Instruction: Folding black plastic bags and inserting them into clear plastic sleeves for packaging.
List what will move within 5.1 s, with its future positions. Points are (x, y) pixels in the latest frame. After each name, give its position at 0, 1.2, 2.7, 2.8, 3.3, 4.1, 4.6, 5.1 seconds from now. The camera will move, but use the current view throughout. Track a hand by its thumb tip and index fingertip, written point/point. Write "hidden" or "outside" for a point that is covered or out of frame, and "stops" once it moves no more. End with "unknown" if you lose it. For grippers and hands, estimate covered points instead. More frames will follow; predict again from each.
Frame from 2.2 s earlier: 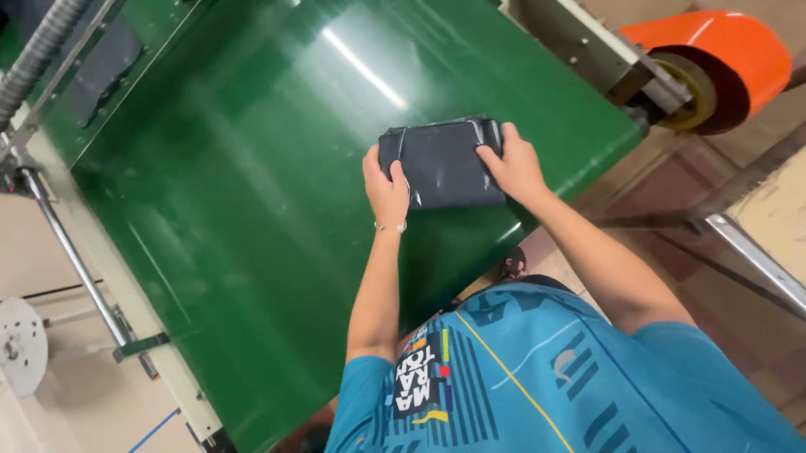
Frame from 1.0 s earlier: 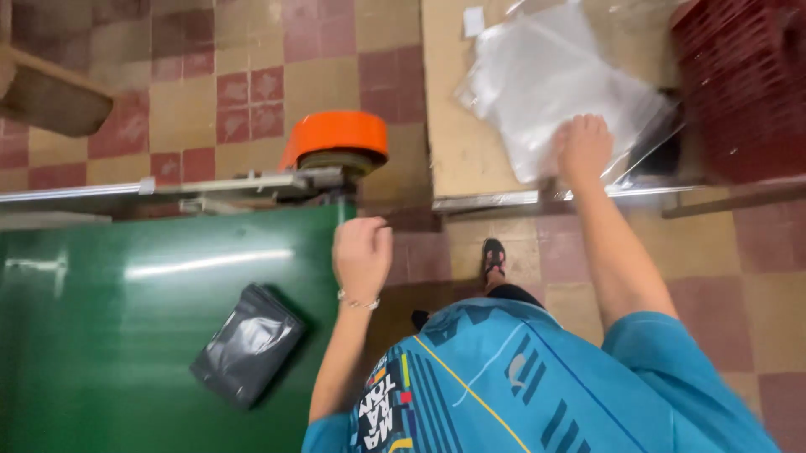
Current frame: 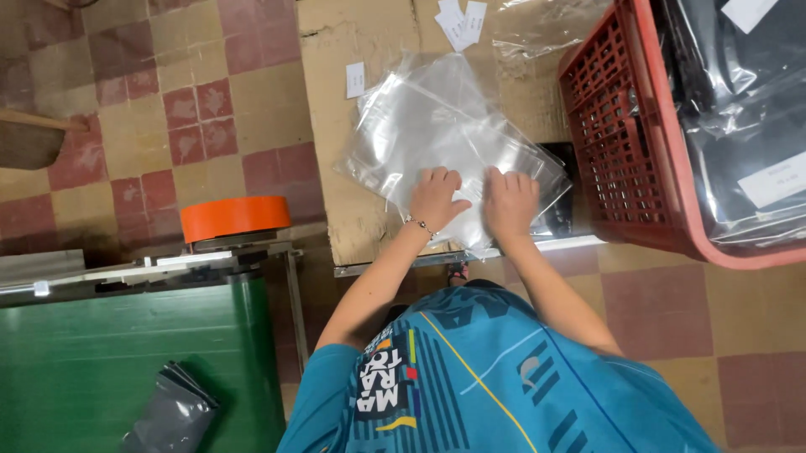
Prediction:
folded black plastic bag: (170, 415) (170, 415) (170, 415) (170, 415) (192, 395) (210, 366) (223, 438) (220, 452)
clear plastic sleeve: (435, 151) (275, 225) outside outside outside outside outside outside
left hand: (467, 207)/(455, 191) (239, 253)/(244, 251) outside outside outside outside outside outside
right hand: (490, 184)/(492, 173) (361, 191)/(352, 168) outside (192, 441)/(196, 445) (197, 397)/(180, 357) (212, 364)/(219, 345) (236, 427)/(230, 415) (234, 443)/(227, 429)

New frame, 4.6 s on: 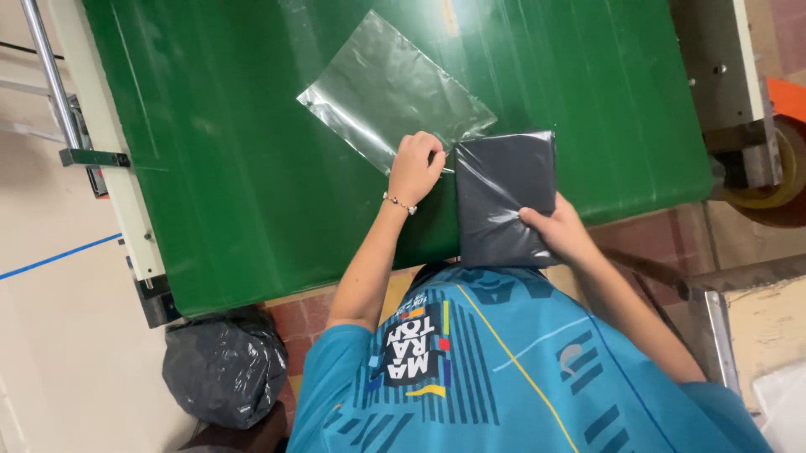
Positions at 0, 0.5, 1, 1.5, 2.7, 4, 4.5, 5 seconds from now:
folded black plastic bag: (506, 199) (494, 203) (500, 209) (505, 209) (446, 199) (541, 146) (517, 138) (560, 159)
clear plastic sleeve: (394, 98) (390, 96) (392, 101) (387, 104) (398, 102) (529, 152) (505, 142) (546, 162)
left hand: (441, 156)/(438, 156) (448, 159)/(440, 140) (440, 157)/(441, 155) (447, 151)/(443, 151) (387, 182)/(375, 189) (460, 218)/(465, 217) (471, 215)/(480, 213) (513, 248)/(512, 241)
right hand: (521, 212)/(527, 197) (506, 216)/(515, 199) (516, 223)/(520, 204) (523, 215)/(531, 202) (468, 137)/(472, 148) (604, 203)/(592, 209) outside outside

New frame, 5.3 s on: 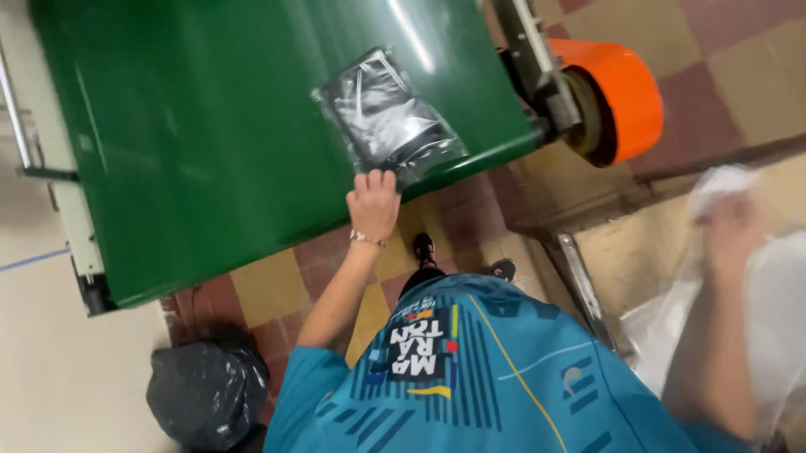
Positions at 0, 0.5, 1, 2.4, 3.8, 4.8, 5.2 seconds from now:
folded black plastic bag: (384, 116) (360, 114) (332, 104) (393, 197) outside outside outside
clear plastic sleeve: (388, 120) (368, 124) (333, 108) (393, 197) outside outside outside
small white paper label: (720, 186) (413, 206) (403, 167) (365, 176) hidden hidden outside
left hand: (398, 198)/(387, 186) (420, 187)/(408, 184) (404, 161)/(393, 171) (421, 254)/(418, 254) outside outside (580, 401)/(574, 386)
right hand: (728, 200)/(722, 212) (424, 200)/(423, 207) (412, 173)/(417, 175) (434, 195)/(444, 193) outside outside outside

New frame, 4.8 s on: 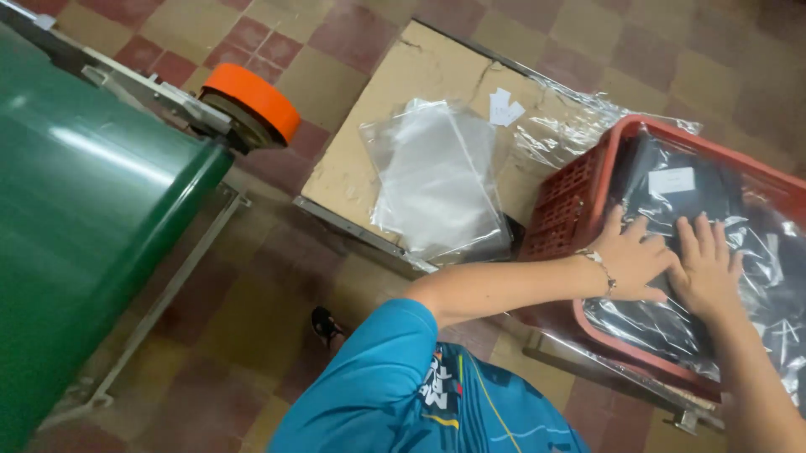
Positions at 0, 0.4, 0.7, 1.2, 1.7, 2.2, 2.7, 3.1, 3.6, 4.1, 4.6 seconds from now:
folded black plastic bag: (667, 296) (622, 279) hidden hidden hidden hidden hidden hidden hidden hidden hidden
clear plastic sleeve: (667, 296) (622, 279) hidden hidden hidden hidden hidden hidden hidden hidden hidden
clear plastic sleeve: (435, 180) (435, 180) (435, 180) (435, 180) (435, 180) (441, 177) (444, 169) (446, 173) (447, 166) stops
left hand: (664, 301)/(661, 252) (384, 287)/(380, 284) (273, 326)/(273, 323) (124, 367)/(132, 366) (165, 321)/(169, 317) (345, 203)/(346, 201) (372, 158)/(373, 139) (373, 153)/(368, 144) (381, 149)/(379, 147) (384, 154)/(383, 150) (387, 155)/(384, 149)
right hand: (665, 250)/(681, 219) (488, 249)/(486, 234) (304, 240)/(298, 231) (341, 164)/(348, 149) (376, 162)/(385, 149) (382, 160)/(382, 147) (382, 153)/(387, 154) (388, 147)/(388, 145) (386, 140)/(387, 141) (393, 138)/(394, 142) (392, 138)/(398, 140)

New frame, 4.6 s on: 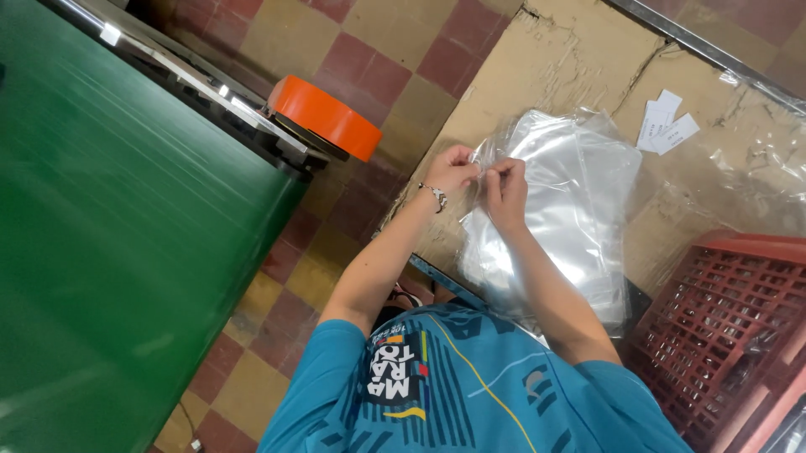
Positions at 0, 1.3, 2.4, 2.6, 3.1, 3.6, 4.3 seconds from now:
black plastic bag: hidden (52, 272) (13, 262) (26, 262) (7, 260) outside (59, 239)
clear plastic sleeve: (554, 216) (464, 261) hidden hidden hidden hidden hidden
left hand: (480, 169)/(477, 159) (273, 289)/(267, 284) (147, 298)/(130, 291) (106, 258)/(72, 249) (98, 269)/(58, 264) (149, 345)/(144, 340) (87, 273)/(96, 274)
right hand: (490, 169)/(497, 170) (318, 246)/(321, 245) (163, 229)/(195, 204) (165, 232)/(190, 204) (160, 229)/(168, 202) (149, 247)/(146, 246) (96, 172)/(115, 154)

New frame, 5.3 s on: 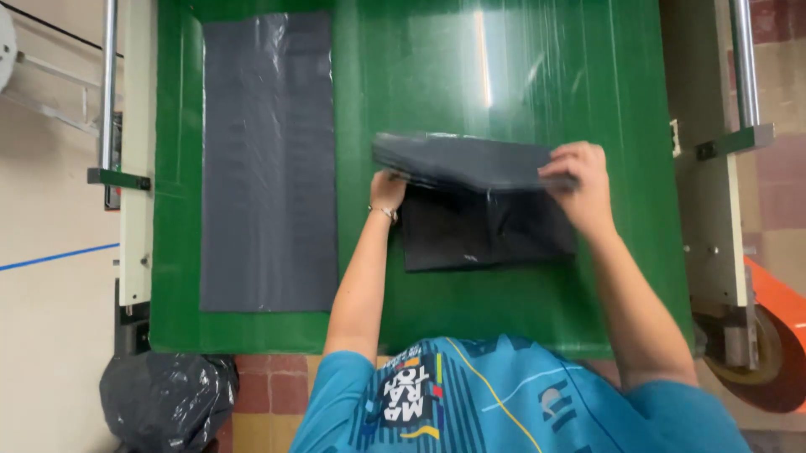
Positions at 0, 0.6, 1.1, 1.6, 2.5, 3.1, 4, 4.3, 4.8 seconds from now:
black plastic bag: (485, 195) (477, 208) (474, 215) (507, 240) stops
black plastic bag: (268, 161) (268, 161) (268, 161) (268, 161) (268, 161) (269, 169) (280, 211) (319, 177) (330, 179)
left hand: (404, 171)/(405, 173) (459, 186)/(455, 161) (441, 273)/(432, 225) (483, 244)/(485, 252) (335, 312)/(312, 272) (321, 300)/(312, 288) (211, 324)/(212, 315) (236, 195)/(237, 189) (237, 202)/(237, 198)
right hand: (541, 177)/(543, 175) (511, 202)/(498, 186) (500, 208)/(515, 176) (505, 295)/(499, 280) (346, 290)/(345, 265) (333, 283)/(334, 273) (345, 319)/(344, 313) (348, 205)/(358, 197) (327, 131)/(360, 113)

